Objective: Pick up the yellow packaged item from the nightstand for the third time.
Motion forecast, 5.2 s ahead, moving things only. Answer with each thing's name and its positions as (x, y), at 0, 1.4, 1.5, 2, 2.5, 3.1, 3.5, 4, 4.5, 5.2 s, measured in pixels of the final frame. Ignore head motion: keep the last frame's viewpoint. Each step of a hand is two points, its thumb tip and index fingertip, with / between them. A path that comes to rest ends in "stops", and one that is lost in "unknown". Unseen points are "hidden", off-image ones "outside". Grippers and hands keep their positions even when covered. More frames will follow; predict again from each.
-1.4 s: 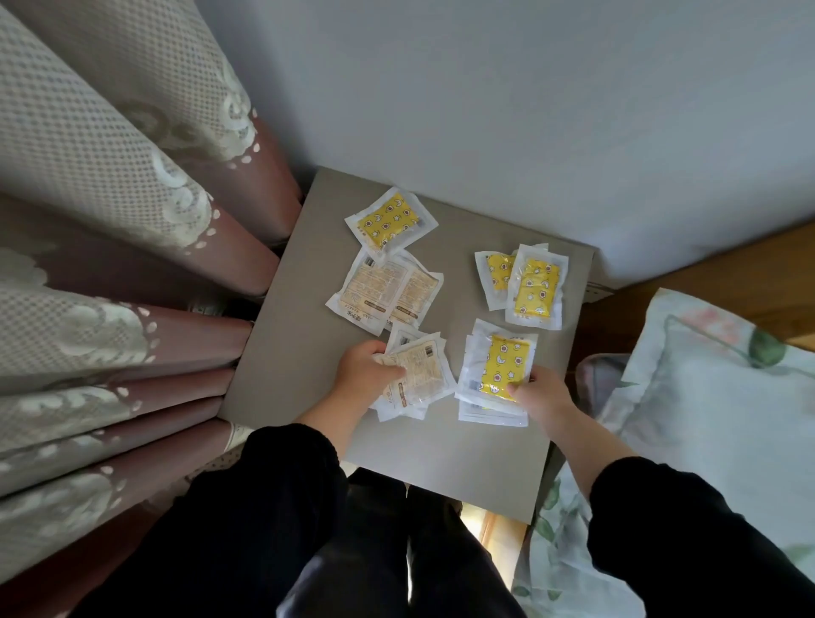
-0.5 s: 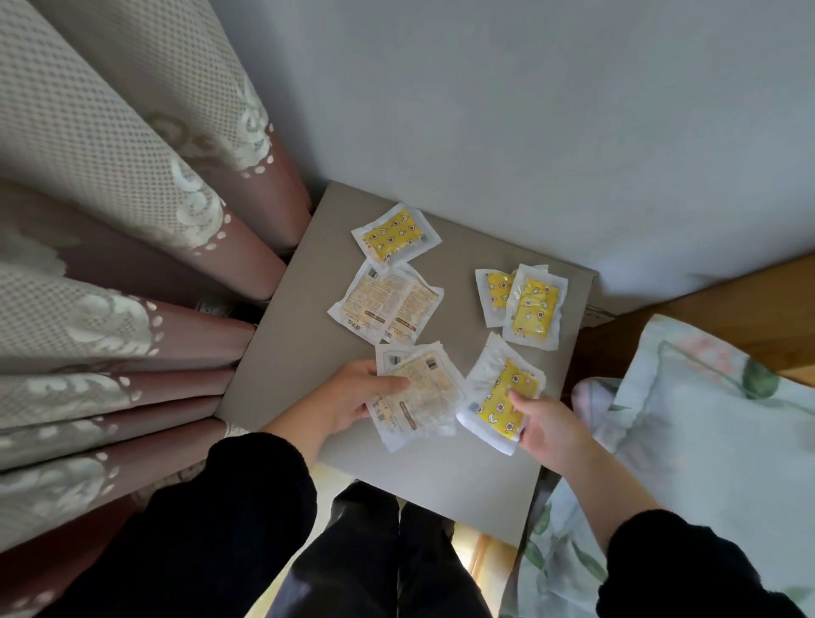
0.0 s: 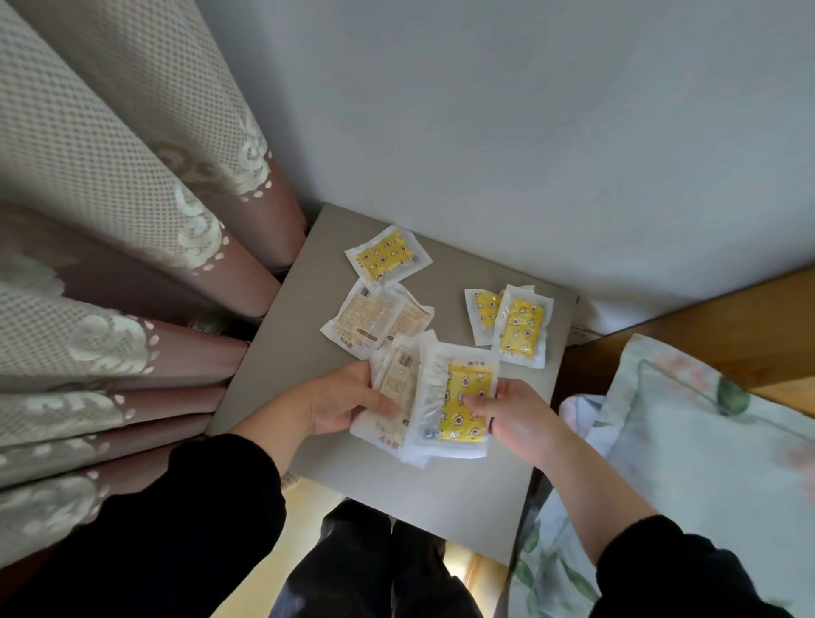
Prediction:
stack of white packets with printed backs: (395, 395) (376, 331) (375, 332) (404, 354) (397, 340) (405, 343) (410, 351) (416, 368) (415, 377) (419, 438)
stack of yellow packets: (458, 400) (481, 371) (477, 372) (505, 359) (521, 328) (514, 336) (515, 363) (514, 394) (519, 390) (500, 458)
yellow patterned packet: (485, 310) (485, 310) (485, 310) (485, 310) (485, 310) (485, 310) (478, 330) (478, 359) (485, 364) (485, 364)
left hand: (403, 422)/(419, 385) (389, 329)/(373, 321) (383, 330)/(372, 324) (408, 349)/(404, 336) (397, 329)/(400, 326) (404, 331)/(412, 327) (409, 342)/(417, 333) (415, 358)/(422, 351) (413, 366)/(421, 363) (440, 436)/(437, 424)
right hand: (460, 404)/(450, 390) (477, 366)/(485, 356) (474, 365)/(481, 357) (502, 354)/(509, 353) (520, 321)/(531, 330) (513, 328)/(525, 329) (511, 357)/(512, 358) (516, 386)/(521, 390) (515, 384)/(502, 370) (479, 453)/(476, 430)

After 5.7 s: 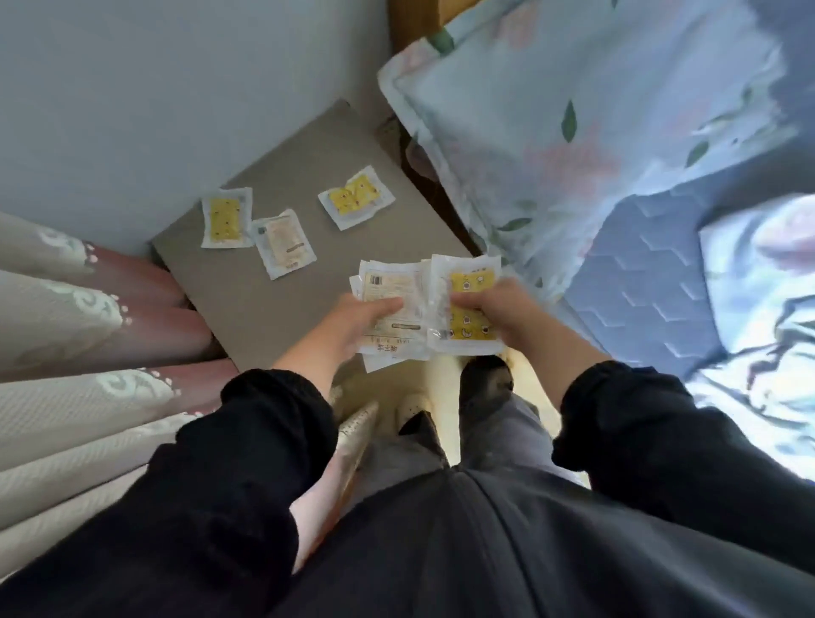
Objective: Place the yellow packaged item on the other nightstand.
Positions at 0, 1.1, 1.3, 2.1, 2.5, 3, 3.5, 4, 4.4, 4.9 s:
stack of white packets with printed backs: (392, 310) outside outside outside outside outside outside outside outside outside
stack of yellow packets: (466, 305) outside outside outside outside outside outside outside outside outside
left hand: (407, 304)/(402, 299) outside outside outside outside outside outside outside outside outside
right hand: (447, 302)/(455, 296) outside outside outside outside outside outside outside outside outside

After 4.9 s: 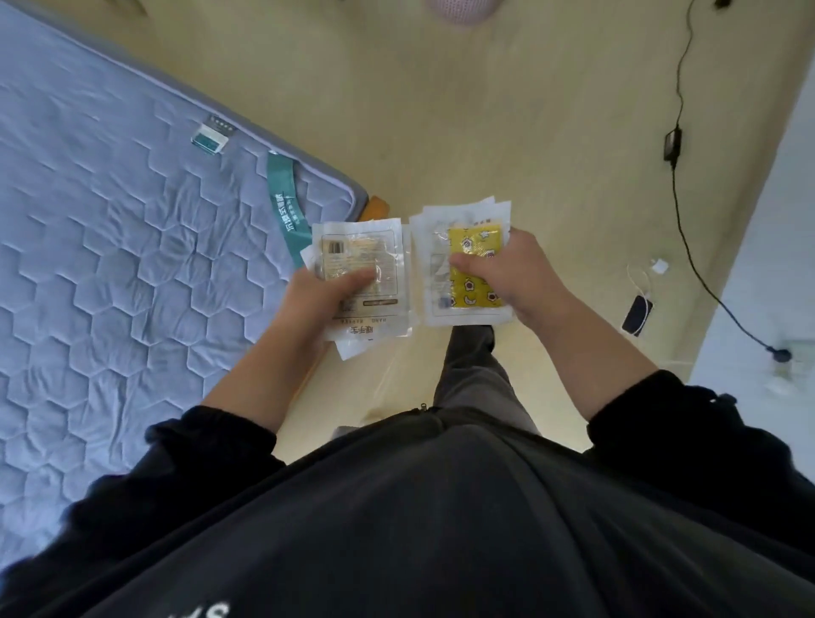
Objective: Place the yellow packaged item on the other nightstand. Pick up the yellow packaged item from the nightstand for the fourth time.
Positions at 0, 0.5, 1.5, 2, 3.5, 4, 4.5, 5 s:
stack of white packets with printed backs: (362, 280) (335, 48) outside outside outside outside outside outside
stack of yellow packets: (465, 262) outside outside outside outside outside outside outside
left hand: (373, 275)/(369, 263) (338, 31)/(328, 30) outside outside outside outside outside outside
right hand: (447, 257)/(460, 244) outside outside outside outside outside outside outside

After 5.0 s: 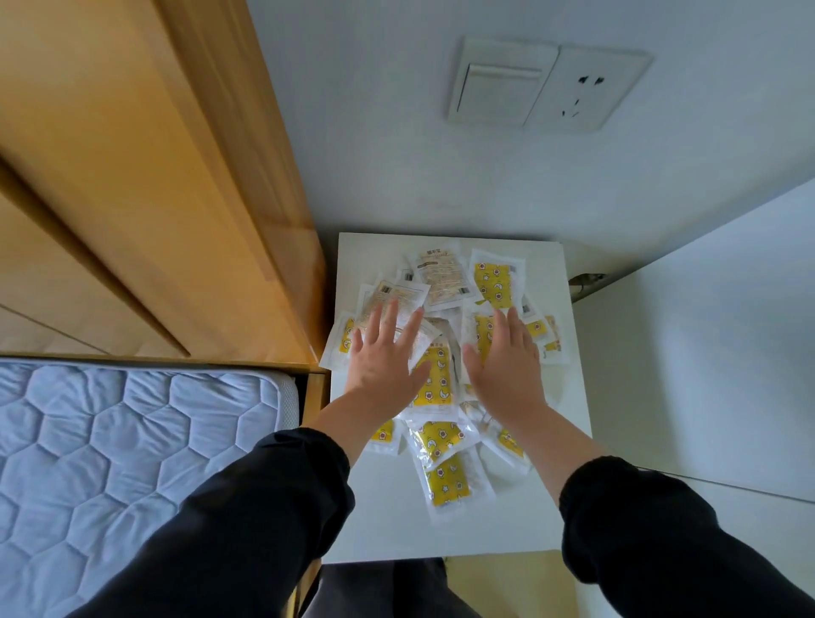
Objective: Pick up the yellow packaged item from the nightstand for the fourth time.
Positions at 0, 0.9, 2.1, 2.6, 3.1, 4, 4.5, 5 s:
left hand: (430, 354)/(416, 301) outside unknown
right hand: (468, 339)/(500, 306) outside/(275, 576) unknown

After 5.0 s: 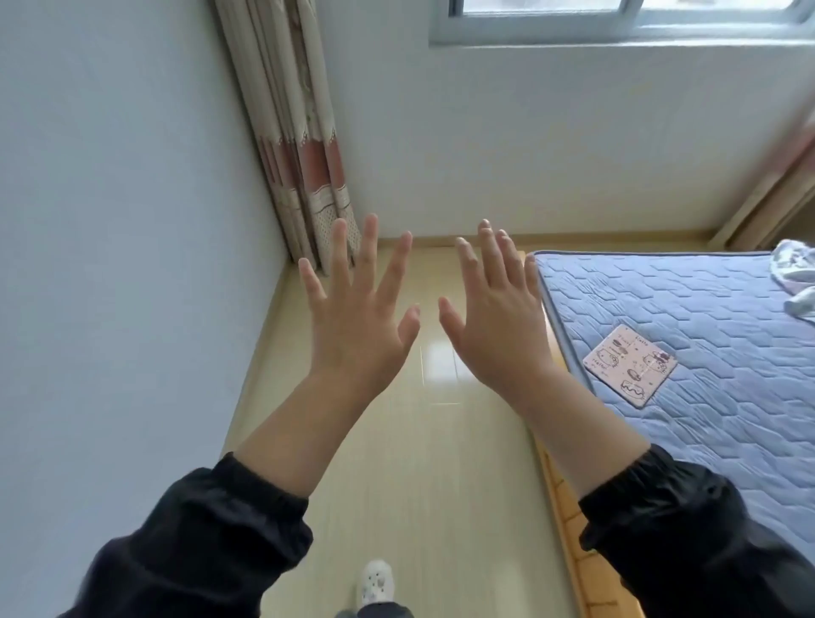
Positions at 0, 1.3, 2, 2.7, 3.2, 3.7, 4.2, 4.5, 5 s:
left hand: (414, 303)/(399, 234) (499, 67)/(501, 50) (586, 66)/(600, 49) (715, 67)/(728, 64) outside outside outside outside outside
right hand: (444, 296)/(465, 240) (513, 64)/(527, 52) (598, 62)/(617, 59) (727, 67)/(748, 66) outside outside outside outside outside

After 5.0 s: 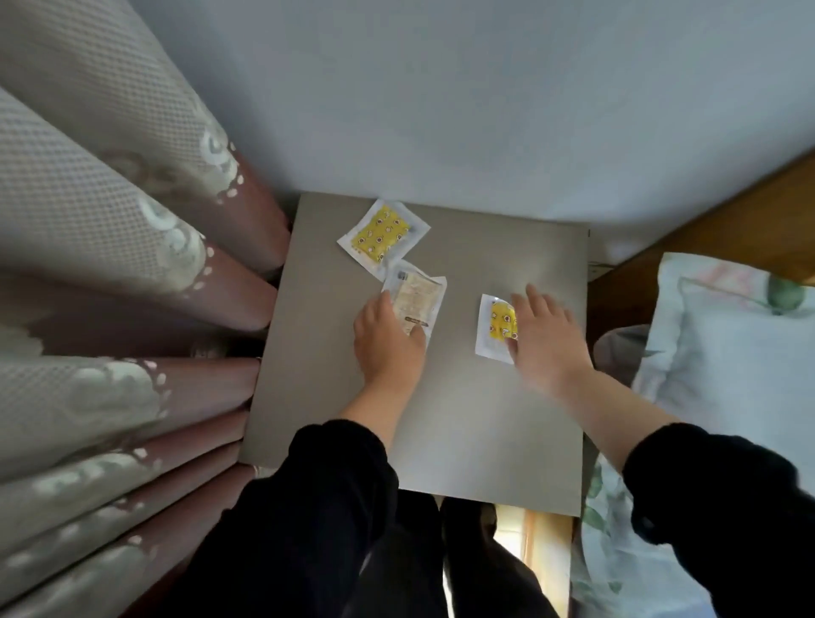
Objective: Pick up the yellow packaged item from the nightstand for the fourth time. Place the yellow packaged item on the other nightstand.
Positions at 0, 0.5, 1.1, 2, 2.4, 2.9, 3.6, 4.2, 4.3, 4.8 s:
yellow patterned packet: (502, 326) (501, 333) (490, 283) (473, 270) (469, 283) (482, 344) outside outside hidden hidden
yellow patterned packet: (382, 236) (382, 236) (382, 236) (397, 228) (404, 228) hidden hidden hidden hidden hidden
white packet with printed back: (415, 299) (415, 298) (401, 256) (410, 263) (415, 259) (423, 352) outside outside outside hidden
left hand: (413, 326)/(388, 294) (426, 314)/(380, 295) (388, 265)/(377, 252) (410, 264)/(370, 227) (425, 263)/(405, 251) (439, 334)/(432, 344) outside unknown
right hand: (508, 336)/(516, 291) (508, 340)/(513, 308) (474, 282)/(482, 280) (453, 264)/(462, 271) (455, 278)/(463, 281) (475, 345)/(472, 343) outside unknown

